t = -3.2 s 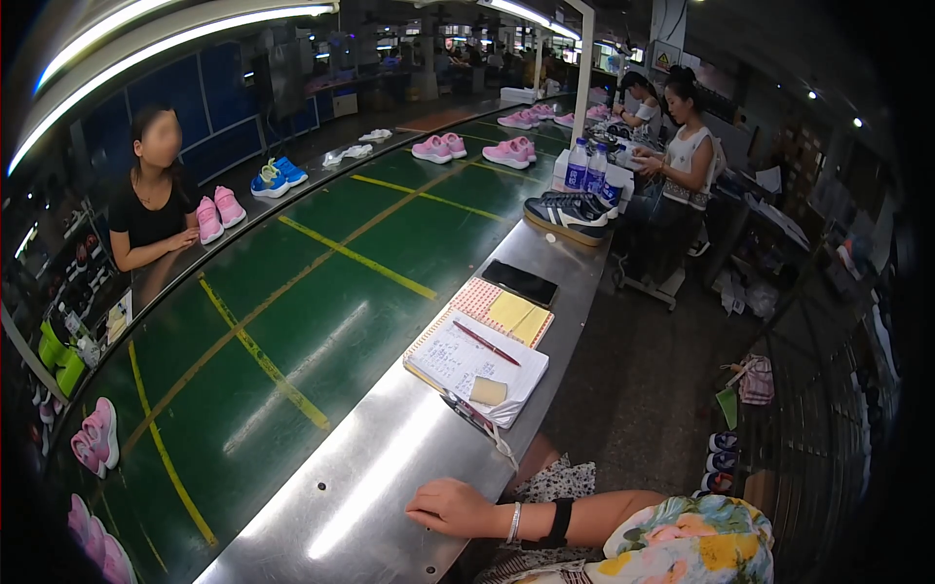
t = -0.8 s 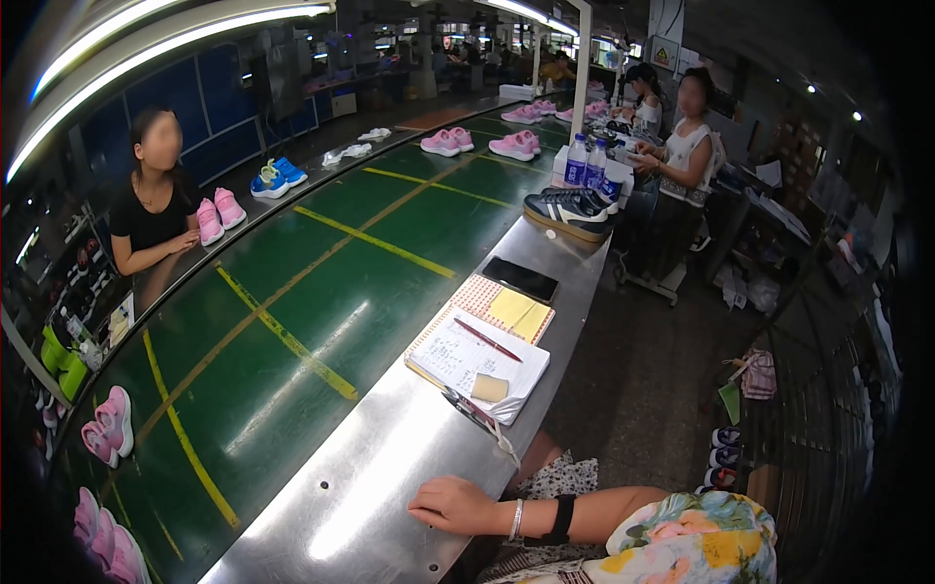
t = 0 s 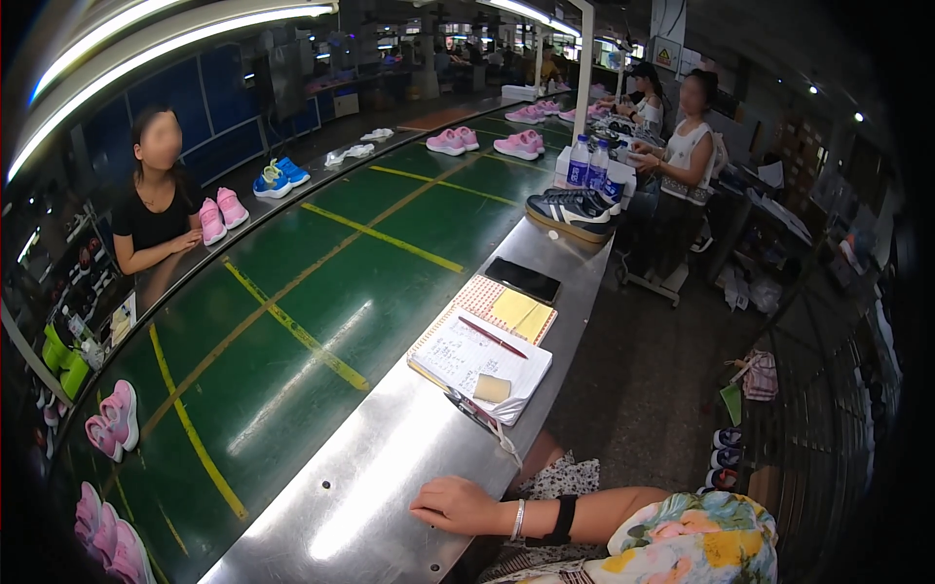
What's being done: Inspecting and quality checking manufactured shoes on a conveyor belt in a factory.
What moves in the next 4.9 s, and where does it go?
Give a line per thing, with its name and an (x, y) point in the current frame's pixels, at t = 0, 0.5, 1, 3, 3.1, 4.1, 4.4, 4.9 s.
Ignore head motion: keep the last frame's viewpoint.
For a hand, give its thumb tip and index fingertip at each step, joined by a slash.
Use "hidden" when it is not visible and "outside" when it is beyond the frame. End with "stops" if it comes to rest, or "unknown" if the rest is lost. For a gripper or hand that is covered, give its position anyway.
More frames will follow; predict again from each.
pink sneaker (left shoe): (105, 531) (105, 531) (105, 531) (105, 531) (105, 530) outside outside outside
pink sneaker (right shoe): (129, 555) (129, 555) (129, 555) (129, 555) (114, 539) (360, 552) (374, 538) (359, 546)
left hand: outside outside outside (165, 577)/(144, 566) (163, 572)/(140, 560) outside outside outside/(310, 581)
right hand: (416, 512)/(419, 510) (417, 513)/(421, 509) (420, 512)/(424, 510) (435, 504)/(435, 499) (433, 504)/(432, 499) (420, 536)/(405, 515) (417, 519)/(400, 505) (402, 558)/(384, 519)

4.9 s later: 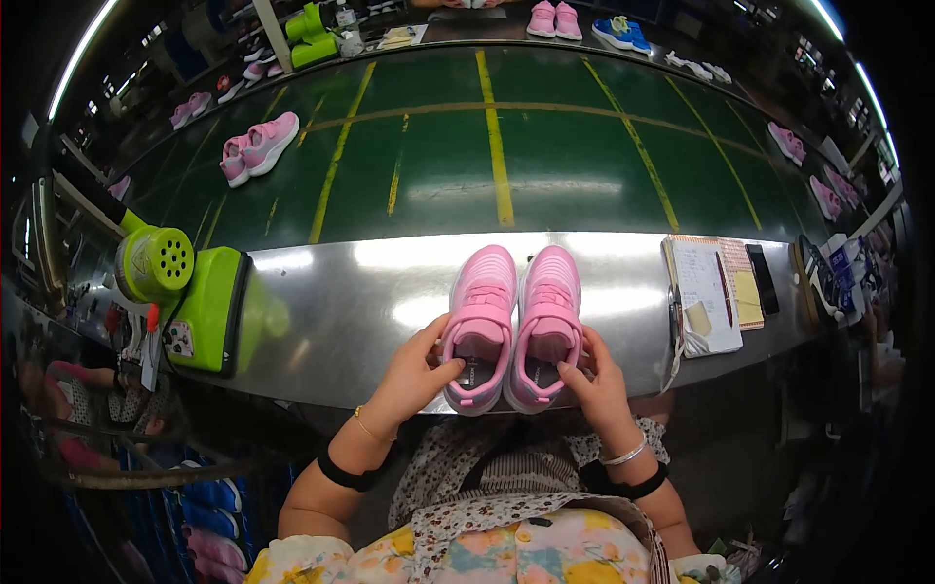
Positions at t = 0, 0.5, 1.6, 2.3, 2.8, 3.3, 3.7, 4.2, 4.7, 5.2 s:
pink sneaker (left shoe): (479, 326) (481, 322) (488, 295) (496, 289) (494, 290) (484, 314) (476, 316) (468, 314) (455, 302) (471, 282)
pink sneaker (right shoe): (546, 326) (572, 327) (572, 310) (572, 303) (572, 301) (566, 322) (563, 321) (560, 319) (568, 309) (552, 292)
left hand: (459, 364)/(455, 320) (457, 368)/(464, 332) (465, 359)/(453, 301) (470, 378)/(459, 313) (462, 369)/(453, 313) (435, 328)/(430, 299) (428, 323)/(441, 310) (422, 343)/(432, 322) (412, 329)/(421, 306) (434, 310)/(451, 291)
right hand: (560, 367)/(576, 327) (578, 372)/(571, 353) (588, 369)/(599, 319) (568, 385)/(592, 328) (571, 380)/(597, 333) (621, 334)/(612, 316) (621, 337)/(599, 325) (607, 356)/(601, 331) (619, 343)/(606, 318) (584, 329)/(575, 299)

